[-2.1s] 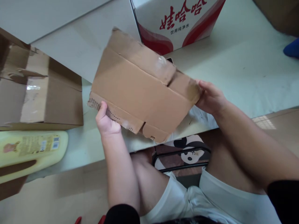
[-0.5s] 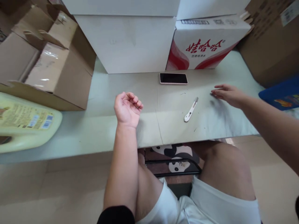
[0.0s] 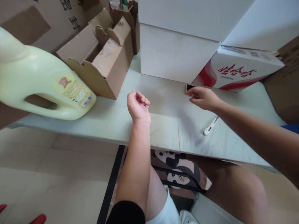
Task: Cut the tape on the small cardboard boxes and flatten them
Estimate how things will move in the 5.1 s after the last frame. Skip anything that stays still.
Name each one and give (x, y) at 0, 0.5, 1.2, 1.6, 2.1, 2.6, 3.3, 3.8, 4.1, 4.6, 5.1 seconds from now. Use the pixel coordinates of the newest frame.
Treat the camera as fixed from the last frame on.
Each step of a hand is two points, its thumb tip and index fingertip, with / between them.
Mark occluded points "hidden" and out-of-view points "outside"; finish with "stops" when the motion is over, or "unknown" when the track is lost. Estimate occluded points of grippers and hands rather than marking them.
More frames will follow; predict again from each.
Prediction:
small brown cardboard box: (97, 64) (95, 60) (167, 113) (178, 115) (181, 117) (182, 117) (183, 117) (183, 92) (186, 90) (195, 102) (174, 113)
left hand: (134, 92)/(138, 98) (116, 100)/(119, 107) (107, 95)/(112, 91) (145, 90)/(154, 90) (177, 94)/(181, 96) (182, 94)/(183, 91) (174, 97)/(182, 92) unknown
right hand: (190, 101)/(186, 96) (101, 83)/(94, 79) (212, 123)/(212, 128) (229, 127)/(230, 126) (223, 125)/(237, 115) (229, 130)/(224, 120) (228, 130)/(227, 113) (231, 125)/(212, 111) (223, 126)/(213, 109) (232, 131)/(234, 113) (223, 133)/(215, 122)

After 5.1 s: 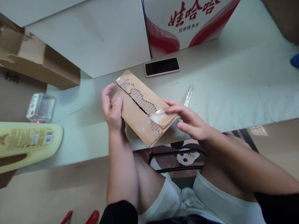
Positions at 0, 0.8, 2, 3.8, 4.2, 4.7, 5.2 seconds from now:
small brown cardboard box: (143, 109) hidden (143, 94) (146, 92) (146, 93) (135, 96) (129, 90)
white utility knife: (188, 98) (189, 100) (197, 117) (216, 113) (193, 88) (186, 94) (186, 94)
right hand: (176, 125)/(165, 114) (184, 104)/(186, 97) (193, 131)/(184, 129) (215, 138)/(201, 118) (182, 103)/(186, 92) (165, 116)/(166, 110) (163, 118)/(162, 104)

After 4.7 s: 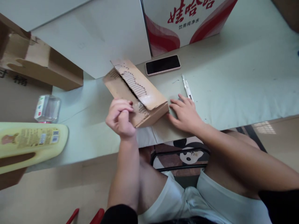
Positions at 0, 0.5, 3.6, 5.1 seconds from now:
small brown cardboard box: (135, 93) (130, 89) (140, 100) outside
left hand: (126, 110)/(133, 114) (100, 104)/(105, 105) unknown
right hand: (167, 114)/(167, 108) (164, 116)/(163, 102) (183, 94)/(185, 95) (295, 27)/outside

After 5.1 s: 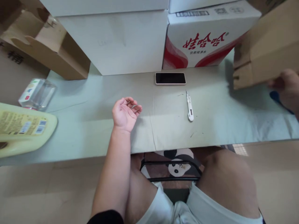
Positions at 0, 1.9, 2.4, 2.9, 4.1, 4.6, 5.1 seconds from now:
small brown cardboard box: (54, 49) (60, 87) (130, 122) (189, 111) (231, 141) (226, 140) (192, 123)
left hand: (124, 97)/(129, 101) (46, 127)/(52, 132) (82, 95)/(100, 92) unknown
right hand: (271, 76)/(285, 76) (99, 95)/(93, 95) (176, 138)/(170, 137) (214, 122)/(214, 106) unknown

